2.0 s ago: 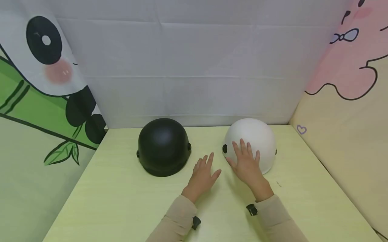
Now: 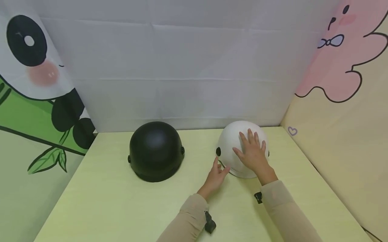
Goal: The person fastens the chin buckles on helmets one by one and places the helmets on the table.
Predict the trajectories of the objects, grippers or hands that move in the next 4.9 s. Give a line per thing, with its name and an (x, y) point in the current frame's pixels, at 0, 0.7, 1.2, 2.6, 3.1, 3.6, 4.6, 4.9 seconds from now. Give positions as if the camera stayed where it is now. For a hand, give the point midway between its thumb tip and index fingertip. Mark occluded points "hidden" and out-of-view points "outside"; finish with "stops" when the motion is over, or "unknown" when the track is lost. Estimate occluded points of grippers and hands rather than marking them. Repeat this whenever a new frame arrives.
left hand: (217, 160) (222, 158) (222, 155) (222, 150) (223, 147) (222, 146) (226, 140) (226, 139)

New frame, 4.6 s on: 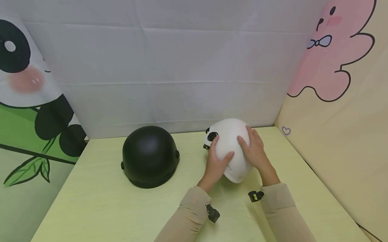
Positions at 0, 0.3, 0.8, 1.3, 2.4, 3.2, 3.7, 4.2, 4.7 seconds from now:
left hand: (220, 143) (220, 141) (222, 139) (221, 140) (216, 143) (221, 154) (223, 156) (222, 153) (226, 154)
right hand: (238, 132) (238, 131) (241, 131) (241, 130) (222, 126) (226, 125) (228, 123) (234, 123) (231, 122)

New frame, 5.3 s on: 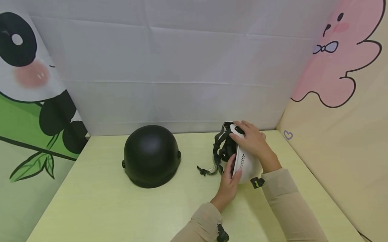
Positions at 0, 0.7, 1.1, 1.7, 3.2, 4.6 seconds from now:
white helmet: (241, 152) (240, 152) (241, 152) (244, 153) (246, 155) (249, 158)
left hand: (232, 161) (239, 164) (240, 165) (216, 159) (199, 156) (205, 154)
right hand: (227, 128) (235, 131) (241, 131) (251, 132) (258, 136) (262, 141)

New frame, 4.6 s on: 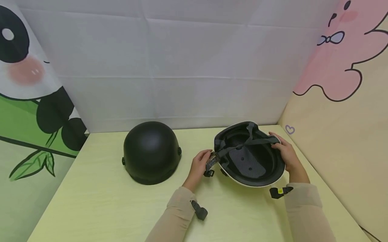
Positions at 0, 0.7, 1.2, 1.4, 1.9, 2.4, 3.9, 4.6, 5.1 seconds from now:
left hand: (205, 151) (205, 151) (204, 150) (204, 150) (204, 149) (203, 149) (203, 145) (202, 144) (199, 143)
right hand: (263, 138) (263, 142) (267, 143) (267, 141) (263, 138) (254, 138) (228, 147) (226, 151) (232, 148)

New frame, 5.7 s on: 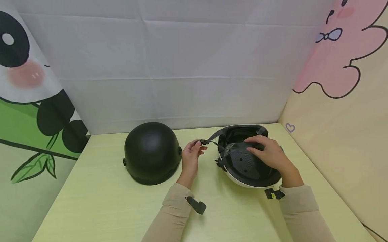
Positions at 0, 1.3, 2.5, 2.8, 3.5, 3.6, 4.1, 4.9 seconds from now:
left hand: (196, 141) (195, 137) (204, 142) (205, 142) (206, 142) (205, 142) (205, 145) (208, 146)
right hand: (240, 146) (238, 154) (234, 167) (234, 168) (236, 169) (236, 170) (236, 170) (237, 165)

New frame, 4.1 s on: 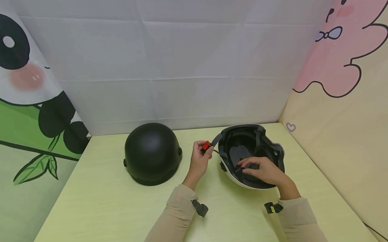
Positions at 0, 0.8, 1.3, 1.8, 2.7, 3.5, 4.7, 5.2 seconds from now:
left hand: (205, 145) (208, 147) (208, 146) (208, 147) (208, 147) (214, 148) (220, 149) (220, 150)
right hand: (236, 170) (237, 166) (238, 172) (241, 169) (239, 157) (236, 151) (234, 149) (233, 149)

